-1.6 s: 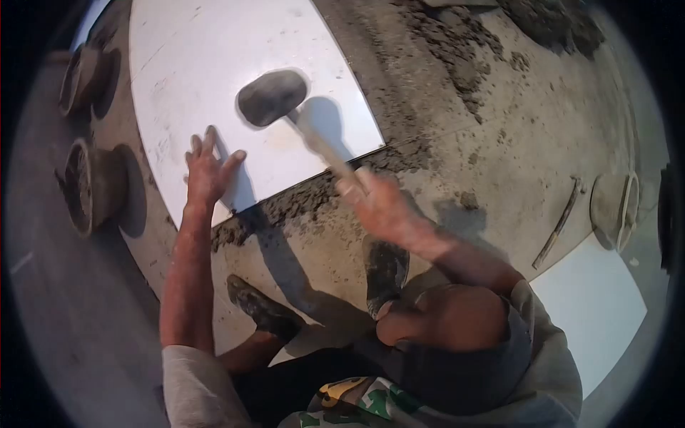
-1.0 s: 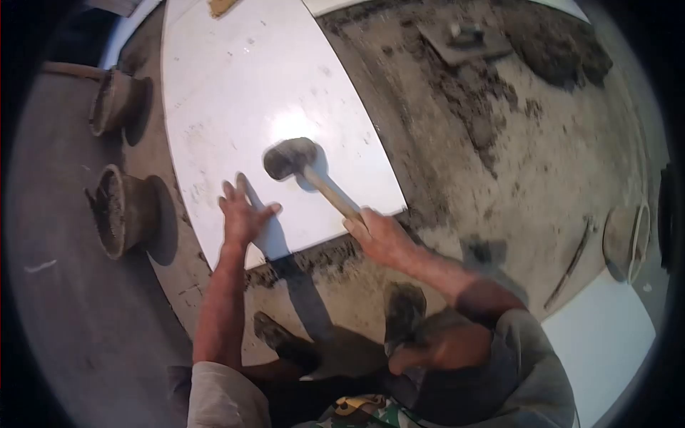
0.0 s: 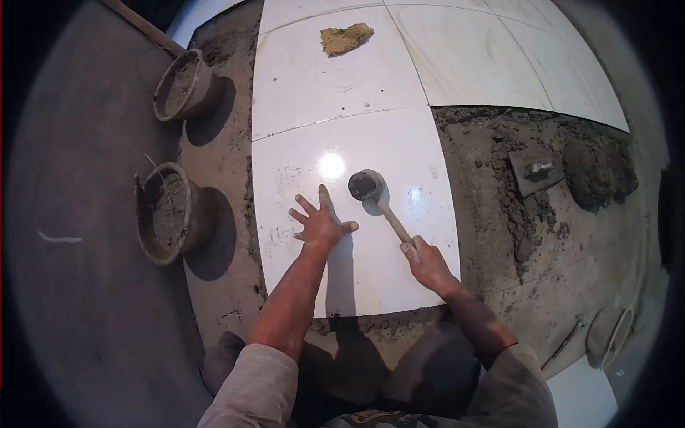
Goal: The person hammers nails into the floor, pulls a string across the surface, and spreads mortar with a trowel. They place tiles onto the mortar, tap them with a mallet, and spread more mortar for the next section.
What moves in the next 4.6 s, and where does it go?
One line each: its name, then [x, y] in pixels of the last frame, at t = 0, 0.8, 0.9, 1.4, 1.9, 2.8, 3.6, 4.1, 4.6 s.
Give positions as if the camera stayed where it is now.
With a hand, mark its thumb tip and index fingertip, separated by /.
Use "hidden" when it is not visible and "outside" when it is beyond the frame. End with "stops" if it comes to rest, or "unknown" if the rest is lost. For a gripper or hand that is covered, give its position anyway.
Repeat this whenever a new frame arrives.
rubber mallet with wooden handle: [371, 193] [395, 175] [397, 180] [399, 177] [407, 198] [392, 176] [481, 179] [427, 189] [393, 190]
right hand: [403, 245]/[411, 249] [419, 243]/[427, 246] [421, 242]/[428, 245] [422, 234]/[428, 244] [425, 248]/[431, 254] [415, 237]/[420, 247] [466, 246]/[452, 265] [441, 252]/[439, 263] [419, 247]/[424, 252]

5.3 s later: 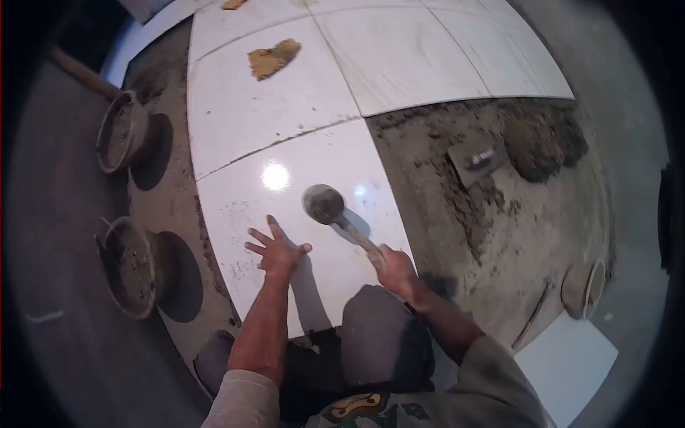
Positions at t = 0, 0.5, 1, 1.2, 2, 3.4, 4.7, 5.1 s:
rubber mallet with wooden handle: [330, 210] [328, 189] [316, 194] [403, 174] [410, 203] [315, 348] [320, 339] [329, 289]
right hand: [369, 255]/[378, 256] [362, 246]/[369, 252] [352, 245]/[361, 251] [397, 251]/[388, 269] [406, 267]/[401, 278] [362, 362]/[370, 352] [364, 365]/[374, 358] [366, 327]/[376, 327]

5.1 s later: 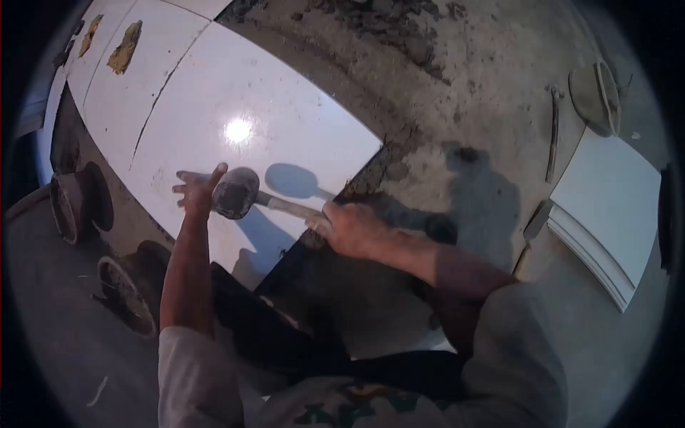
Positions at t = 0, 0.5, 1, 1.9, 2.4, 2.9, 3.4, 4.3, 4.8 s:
rubber mallet with wooden handle: [246, 196] [386, 207] [408, 212] [396, 216] [393, 212] [393, 212] [394, 209] [391, 206] [392, 203]
left hand: [223, 168]/[177, 175] [222, 169]/[177, 180] [227, 241]/[211, 241] [237, 293]/[235, 296] [232, 286]/[231, 291] [218, 298]/[219, 305] [221, 287]/[219, 291] [233, 288]/[234, 290] [220, 293]/[221, 297]
right hand: [316, 219]/[338, 213] [436, 226]/[443, 219] [442, 222]/[457, 228] [434, 225]/[443, 220] [432, 221]/[441, 212] [432, 222]/[442, 213] [432, 221]/[437, 214] stops

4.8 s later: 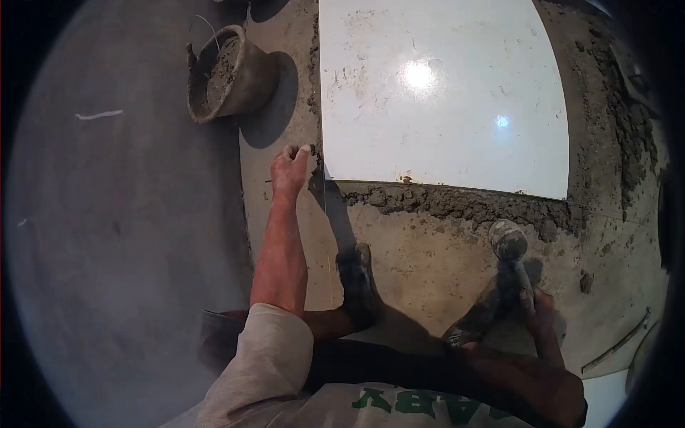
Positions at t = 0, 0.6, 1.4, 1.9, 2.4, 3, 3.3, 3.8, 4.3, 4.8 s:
rubber mallet with wooden handle: [512, 248] [514, 234] [444, 86] [497, 56] [425, 110] [399, 94] [441, 91] [423, 111] [449, 89] outside
left hand: [305, 149]/[299, 154] [404, 106]/[385, 65] [376, 74]/[396, 23] [376, 76]/[394, 23] [378, 75]/[393, 23] [376, 71]/[393, 22] [376, 69]/[394, 25] [376, 75]/[393, 22] stops
right hand: [522, 296]/[525, 293] [525, 285]/[531, 284] [463, 154]/[458, 182] [447, 143]/[442, 152] [431, 173]/[440, 182] [422, 160]/[437, 163] [435, 156]/[446, 163] [443, 180]/[457, 170] [463, 163]/[469, 177] [455, 74]/[470, 88]

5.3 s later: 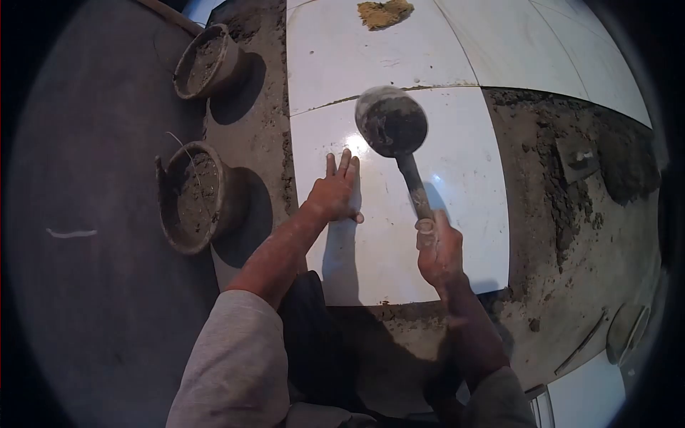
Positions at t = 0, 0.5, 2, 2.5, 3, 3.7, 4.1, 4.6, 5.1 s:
rubber mallet with wooden handle: [396, 135] [392, 146] [404, 227] [364, 259] [386, 210] [483, 310] [509, 344] stops
small dark stone: [534, 324] [534, 324] [534, 324] [534, 324] [534, 324] [534, 324] [534, 324] [533, 276] [521, 320]
left hand: [355, 219]/[352, 158] [355, 219]/[351, 158] [353, 220]/[356, 162] [355, 214]/[355, 157] [348, 205]/[356, 158] [357, 218]/[359, 160] [358, 221]/[353, 179] [324, 276]/[306, 260] [314, 292]/[291, 277]
right hand: [421, 222]/[424, 225] [411, 219]/[416, 228] [430, 297]/[440, 300] [423, 307]/[431, 304] [440, 309]/[444, 304] [502, 357]/[512, 355] [510, 371]/[519, 366] [533, 296]/[530, 285] [519, 330]/[524, 322]

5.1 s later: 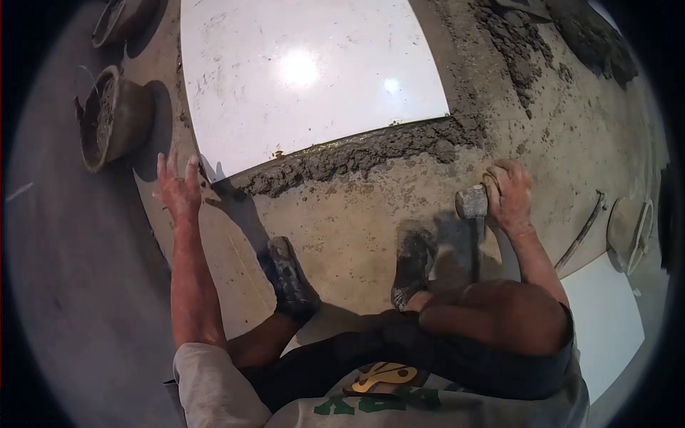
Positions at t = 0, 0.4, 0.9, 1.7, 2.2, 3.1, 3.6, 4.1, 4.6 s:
rectangular mortar trowel: [522, 5] [522, 5] [522, 5] [522, 5] outside outside [460, 37] [516, 64] [439, 8]
small dark stone: [491, 179] [493, 196] [509, 188] hidden hidden hidden hidden hidden hidden
left hand: [194, 159]/[174, 151] [209, 135]/[193, 122] [197, 129]/[183, 120] [301, 41]/[267, 12] [301, 42]/[263, 5] stops
right hand: [490, 182]/[493, 170] [488, 198]/[498, 185] [471, 236]/[485, 230] [552, 94]/[554, 105] outside outside [420, 18]/[442, 33] [493, 90]/[514, 103] outside/[419, 3]

